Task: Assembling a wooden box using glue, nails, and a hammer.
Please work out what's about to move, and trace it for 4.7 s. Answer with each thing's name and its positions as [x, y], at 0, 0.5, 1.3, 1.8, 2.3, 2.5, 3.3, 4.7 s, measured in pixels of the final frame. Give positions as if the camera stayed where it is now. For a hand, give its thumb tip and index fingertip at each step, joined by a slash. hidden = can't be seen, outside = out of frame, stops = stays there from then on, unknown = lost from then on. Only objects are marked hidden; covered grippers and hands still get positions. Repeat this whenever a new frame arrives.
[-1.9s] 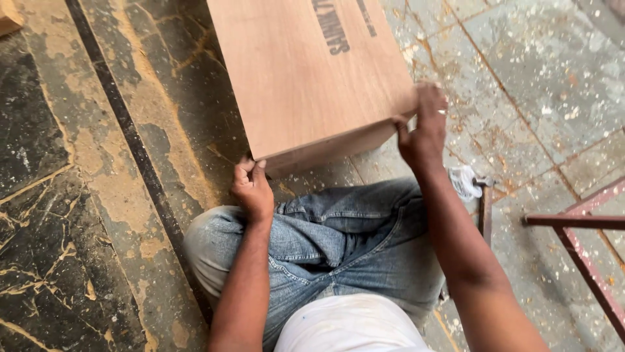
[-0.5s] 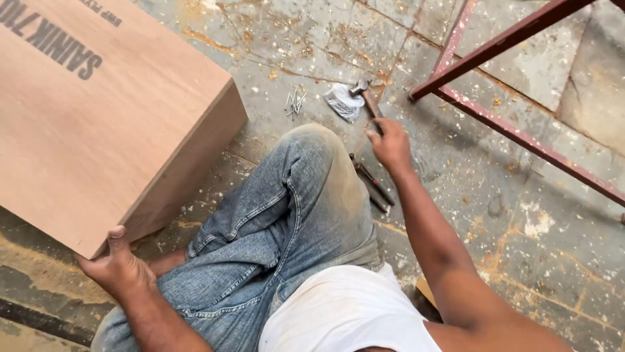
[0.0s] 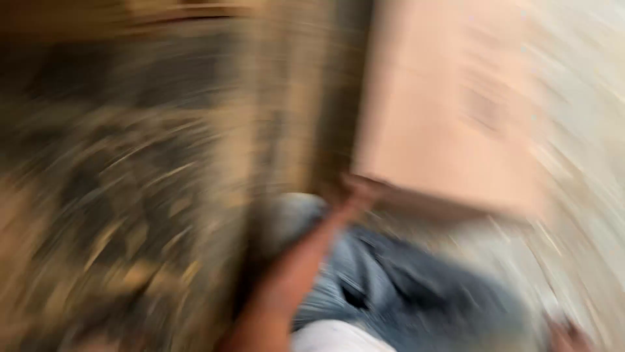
plywood panel printed SAINIK 710: [449, 88] [481, 143] [509, 54] [510, 50] [520, 59] [516, 60] [503, 104] [493, 118]
left hand: [378, 191]/[366, 186] [438, 195]/[428, 180] [405, 157]/[405, 158] [407, 158]/[402, 161] [410, 159]/[406, 158] [410, 156]/[407, 154] [399, 170]/[390, 154] [388, 169]/[382, 170]
right hand: [524, 292]/[543, 288] [508, 180]/[513, 163] [571, 219]/[568, 211] [570, 217]/[569, 213] [568, 225]/[589, 217] [550, 227]/[575, 215] [560, 234]/[578, 220] [559, 232]/[568, 221]

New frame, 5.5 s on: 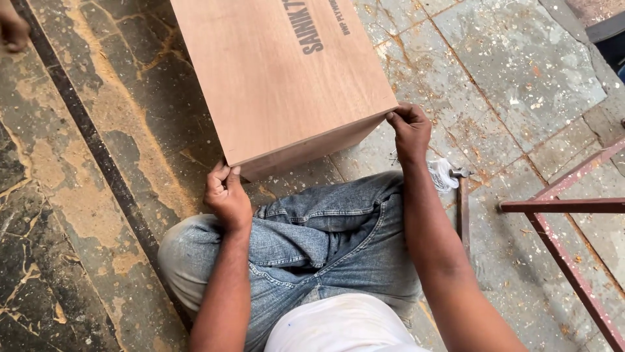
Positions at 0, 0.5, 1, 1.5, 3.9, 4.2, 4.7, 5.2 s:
plywood panel printed SAINIK 710: [278, 54] [277, 58] [276, 59] [274, 59] [131, 201] stops
left hand: [236, 166]/[230, 167] [234, 167]/[229, 168] [245, 170]/[224, 158] [248, 171]/[218, 160] outside [5, 344]/outside [105, 316]/[91, 325] [206, 308]/[162, 305]
right hand: [390, 113]/[393, 106] [389, 112]/[391, 107] [391, 111]/[394, 109] [391, 112]/[394, 110] [383, 119]/[374, 115] [385, 119]/[380, 112] [373, 153]/[372, 154] [374, 153]/[372, 149]

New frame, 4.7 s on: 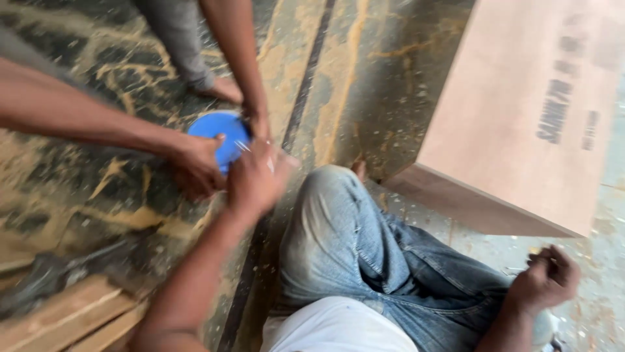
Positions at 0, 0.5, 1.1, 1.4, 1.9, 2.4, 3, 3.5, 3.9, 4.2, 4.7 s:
white glue jar with blue handle: [229, 156] [229, 156] [229, 156] [229, 156] [231, 155] [232, 149] [245, 157] [230, 180] [221, 177] stops
round blue lid: [217, 137] [217, 137] [217, 137] [217, 137] [196, 131] [207, 129] [226, 142] [217, 170] [233, 224] [234, 231] [228, 247]
left hand: [292, 164]/[279, 160] [334, 225]/[318, 194] [294, 195]/[273, 179] [218, 178]/[211, 178] [231, 147]/[215, 122] [210, 133]/[197, 117] [171, 136]/[203, 137] [194, 171]/[186, 162] [239, 242]/[216, 229] [258, 253]/[246, 247] [267, 259]/[262, 244]
right hand: [546, 254]/[547, 254] [544, 256]/[548, 251] [545, 250]/[551, 245] [546, 245]/[549, 241] [547, 242]/[550, 240] [541, 243]/[545, 241] [473, 236]/[473, 231] [251, 204]/[260, 170] [281, 233]/[283, 203] [297, 236]/[292, 205] [319, 236]/[321, 233]

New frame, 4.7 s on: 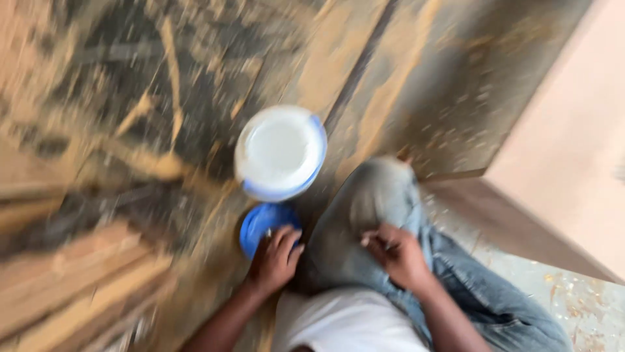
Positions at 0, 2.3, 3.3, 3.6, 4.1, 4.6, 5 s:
round blue lid: [268, 229] [295, 258] stops
left hand: [301, 248]/[299, 232] [421, 175]/[412, 157] [423, 160]/[416, 136] outside outside outside [457, 116]/[443, 103]
right hand: [368, 240]/[370, 238] [592, 260]/[587, 258] [601, 298]/[585, 292] [588, 283]/[571, 282] [585, 282]/[570, 281] stops

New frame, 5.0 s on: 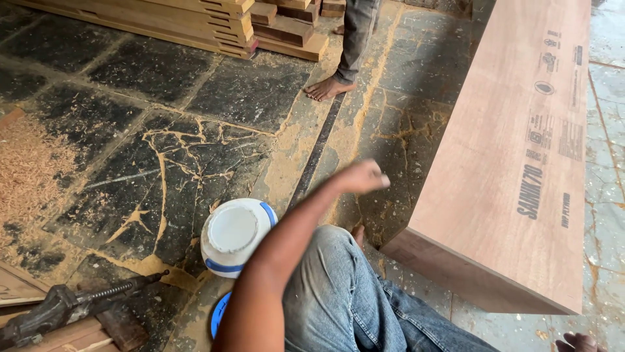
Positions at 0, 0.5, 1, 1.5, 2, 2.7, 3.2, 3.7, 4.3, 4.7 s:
short laminate piece, grey and white: hidden hidden hidden [336, 23] [347, 92] [414, 260] [416, 274] [387, 277] [371, 270] [425, 275]
long grey laminate strip: hidden hidden hidden hidden [327, 25] [481, 165] [502, 180] [508, 217] [510, 200] [290, 241]
left hand: [388, 183]/[378, 177] [389, 225]/[379, 211] [375, 171]/[368, 165] [282, 60]/[289, 71] [338, 67]/[334, 65] [411, 241]/[413, 236] [427, 247]/[436, 243] [427, 247]/[423, 260] [381, 244]/[385, 249] [409, 254]/[409, 247]
right hand: [589, 332]/[577, 334] [591, 333]/[581, 337] [589, 334]/[574, 335] [591, 339]/[578, 338] [572, 327]/[562, 326] [456, 235]/[455, 222] [453, 239]/[457, 227] [442, 249]/[453, 235] [432, 234]/[440, 232] [286, 320]/[290, 275]

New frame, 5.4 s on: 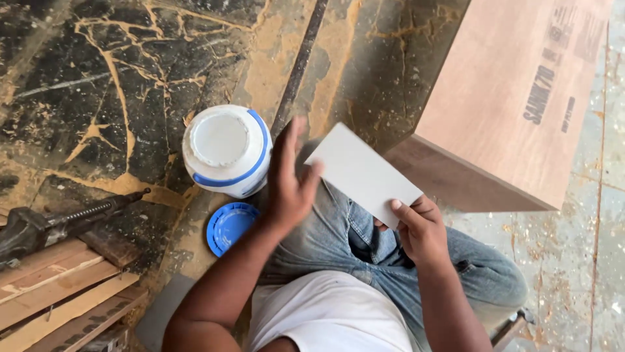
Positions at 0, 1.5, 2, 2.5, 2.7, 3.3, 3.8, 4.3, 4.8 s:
plywood panel printed SAINIK 710: [513, 78] [513, 78] [513, 78] [513, 78] [513, 78] [601, 55] [602, 50] [592, 77] [597, 73]
plywood end panel: [459, 183] [459, 183] [459, 183] [459, 183] [459, 183] [459, 183] [470, 176] [472, 183] [469, 184]
short laminate piece, grey and white: [364, 174] [210, 163] [266, 136] [409, 168] [555, 204] outside [585, 185] [595, 193] [593, 189]
left hand: [322, 153]/[297, 121] [342, 250]/[334, 241] [342, 244]/[337, 239] [378, 224]/[375, 217] [417, 163]/[405, 135] [423, 150]/[424, 134] [421, 154]/[422, 135] [420, 158]/[425, 137] [423, 153]/[427, 133]
right hand: [399, 201]/[391, 194] [223, 158]/[233, 162] [286, 116]/[286, 115] [446, 163]/[448, 137] [564, 235]/[579, 219] [622, 237]/[615, 227] [578, 207]/[575, 195] [587, 212]/[584, 201] [588, 208]/[581, 201]

